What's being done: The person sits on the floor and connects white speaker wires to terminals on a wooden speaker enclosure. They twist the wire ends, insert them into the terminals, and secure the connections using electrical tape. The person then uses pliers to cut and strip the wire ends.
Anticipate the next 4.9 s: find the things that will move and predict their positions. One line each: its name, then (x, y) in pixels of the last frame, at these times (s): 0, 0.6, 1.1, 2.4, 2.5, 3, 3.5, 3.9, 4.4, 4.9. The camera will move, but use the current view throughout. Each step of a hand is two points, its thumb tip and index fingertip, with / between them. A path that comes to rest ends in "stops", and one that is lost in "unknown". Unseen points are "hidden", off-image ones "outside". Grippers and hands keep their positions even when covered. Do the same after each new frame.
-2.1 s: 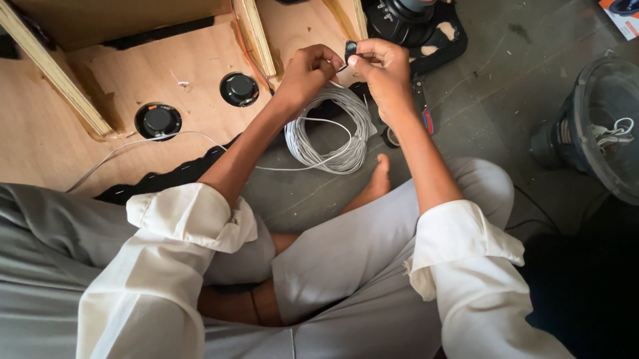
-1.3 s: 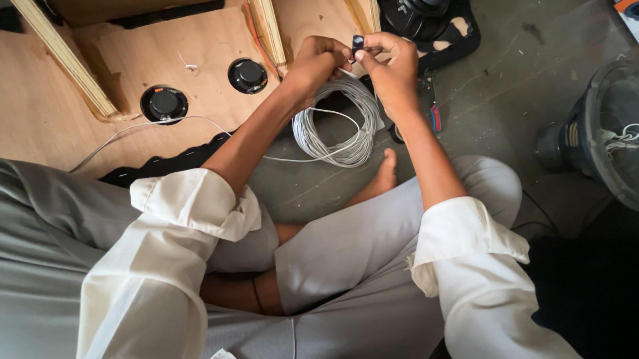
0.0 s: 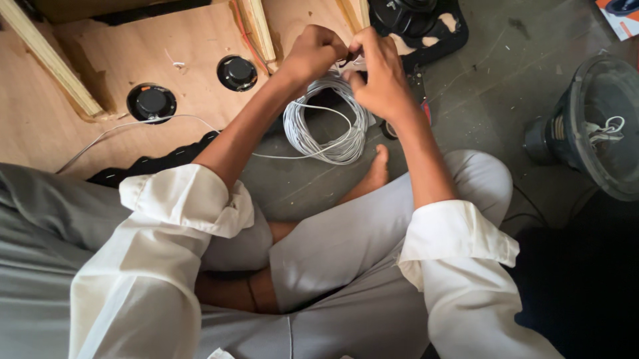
piece of black electrical tape: (351, 54) (358, 51) (355, 46) (363, 45) (362, 47) (356, 46) (360, 52) (363, 49) stops
left hand: (343, 52)/(343, 58) (347, 52)/(348, 55) (344, 44)/(346, 54) (351, 48)/(354, 50) (352, 49)/(356, 50) (348, 42)/(350, 50) (352, 50)/(350, 47) (349, 45)/(347, 47) (355, 53)/(359, 52) (358, 45)/(353, 54)
right hand: (348, 74)/(357, 48) (367, 44)/(366, 42) (356, 61)/(354, 29) (373, 39)/(371, 37) (369, 39)/(368, 37) (358, 54)/(355, 36) (362, 54)/(362, 36) (366, 55)/(367, 32) (371, 36)/(370, 41) (365, 53)/(367, 43)

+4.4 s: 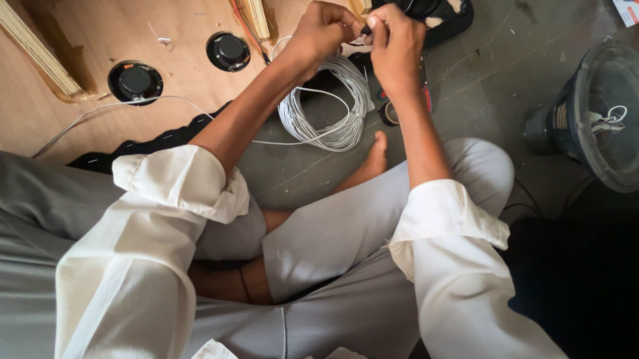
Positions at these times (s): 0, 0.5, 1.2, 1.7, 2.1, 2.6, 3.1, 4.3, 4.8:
left hand: (354, 33)/(358, 31) (357, 24)/(351, 34) (355, 31)/(353, 36) (365, 37)/(364, 39) (374, 42)/(367, 43) (362, 28)/(355, 36) (360, 28)/(353, 36) (353, 32)/(352, 32) (361, 24)/(355, 25)
right hand: (372, 15)/(371, 20) (365, 33)/(368, 22) (357, 50)/(372, 22) (376, 30)/(374, 28) (377, 30)/(375, 24) (371, 38)/(371, 33) (365, 52)/(378, 32) (368, 32)/(369, 27) (365, 46)/(370, 27)

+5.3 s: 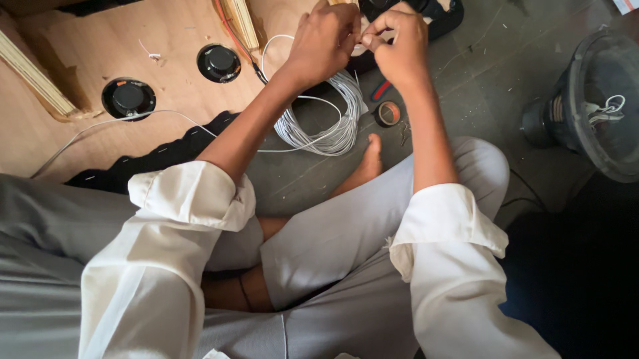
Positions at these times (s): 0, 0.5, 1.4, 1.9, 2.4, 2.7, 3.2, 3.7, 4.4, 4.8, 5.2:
coil of white wire: (316, 110) (316, 110) (316, 110) (316, 110) (316, 110) (316, 110) (316, 110) (308, 128) (335, 132) (358, 119) (303, 133)
single strand of white wire: (168, 111) (168, 111) (168, 111) (168, 111) (168, 111) (168, 111) (168, 111) (168, 111) (85, 126) outside outside
left hand: (353, 35)/(352, 29) (355, 42)/(347, 46) unknown
right hand: (366, 37)/(372, 32) (365, 46)/(372, 38) (375, 31)/(381, 32) (376, 33)/(376, 33) (362, 56)/(367, 39) (352, 58)/(350, 54) (361, 60)/(365, 49) (326, 124)/(343, 87) (345, 143)/(354, 128) (369, 137)/(379, 115) (309, 178)/(326, 138)

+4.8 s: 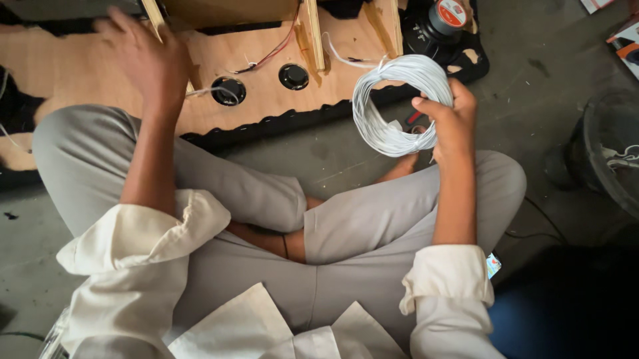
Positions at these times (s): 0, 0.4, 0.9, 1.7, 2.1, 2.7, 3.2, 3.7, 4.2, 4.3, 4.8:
coil of white wire: (402, 105) (359, 107) (311, 147) (311, 154) (308, 155) (305, 153) (310, 135) (271, 93) (279, 96) (280, 97) (290, 98)
pliers with red and blue handles: (415, 116) (415, 116) (415, 116) (431, 110) (439, 114) (434, 120) (377, 98) (329, 154) (335, 157) (337, 158) (346, 165)
left hand: (160, 26)/(134, 13) (285, 70)/(304, 109) (291, 95)/(265, 97) (306, 133)/(295, 103) (301, 125)/(289, 105) (304, 125)/(295, 106) (308, 117)/(294, 92) (287, 100)/(272, 63) (300, 109)/(291, 71) (303, 113)/(298, 75) (308, 129)/(315, 96)
right hand: (413, 103)/(422, 88) (371, 117)/(387, 90) (307, 181)/(311, 167) (400, 119)/(420, 119) (413, 110)/(451, 113) (419, 117)/(443, 113) (377, 105)/(368, 96) (324, 149)/(314, 146) (328, 153)/(318, 153) (328, 153)/(320, 154) (340, 159)/(333, 163)

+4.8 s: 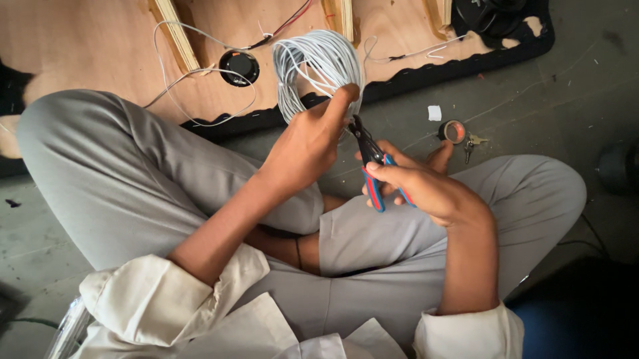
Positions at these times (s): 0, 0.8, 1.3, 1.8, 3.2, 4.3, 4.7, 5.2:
coil of white wire: (318, 80) (316, 75) (326, 119) (326, 104) (342, 132) (347, 137) (343, 138) (342, 138)
pliers with red and blue handles: (373, 160) (363, 149) (354, 149) (370, 142) (375, 145) (384, 147) (378, 150) (378, 151)
left hand: (337, 127)/(351, 92) (331, 112)/(339, 89) (333, 127)/(342, 61) (341, 131)/(348, 78) (346, 125)/(346, 116) (350, 134)/(353, 128) stops
right hand: (371, 166)/(361, 164) (354, 150)/(351, 164) (345, 162)/(340, 162) (360, 156)/(358, 155) (367, 173)/(359, 166) (357, 185)/(370, 153) (353, 178)/(360, 166) (358, 174)/(352, 165)

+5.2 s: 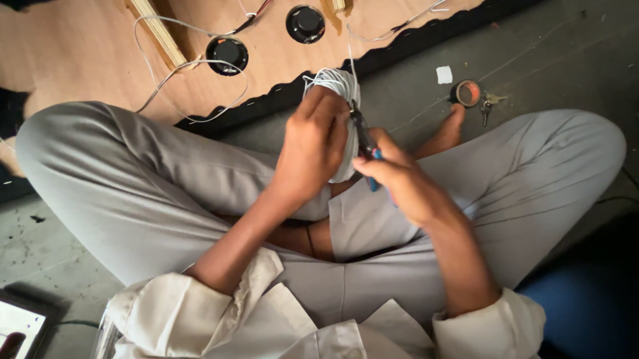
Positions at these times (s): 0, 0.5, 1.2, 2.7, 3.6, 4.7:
coil of white wire: (332, 123) (337, 124) (338, 126) (344, 133) (351, 125) (353, 127)
pliers with red and blue handles: (363, 143) (365, 147) (375, 155) (400, 174) (380, 183) (384, 154)
left hand: (340, 116)/(342, 109) (343, 119)/(345, 114) (343, 122)/(347, 116) (375, 163)/(367, 142) (372, 153)/(372, 142) (368, 140)/(366, 126)
right hand: (357, 159)/(350, 148) (355, 161)/(355, 152) (366, 162)/(357, 155) (398, 173)/(382, 167) (381, 189)/(382, 196) (377, 162)/(394, 168)

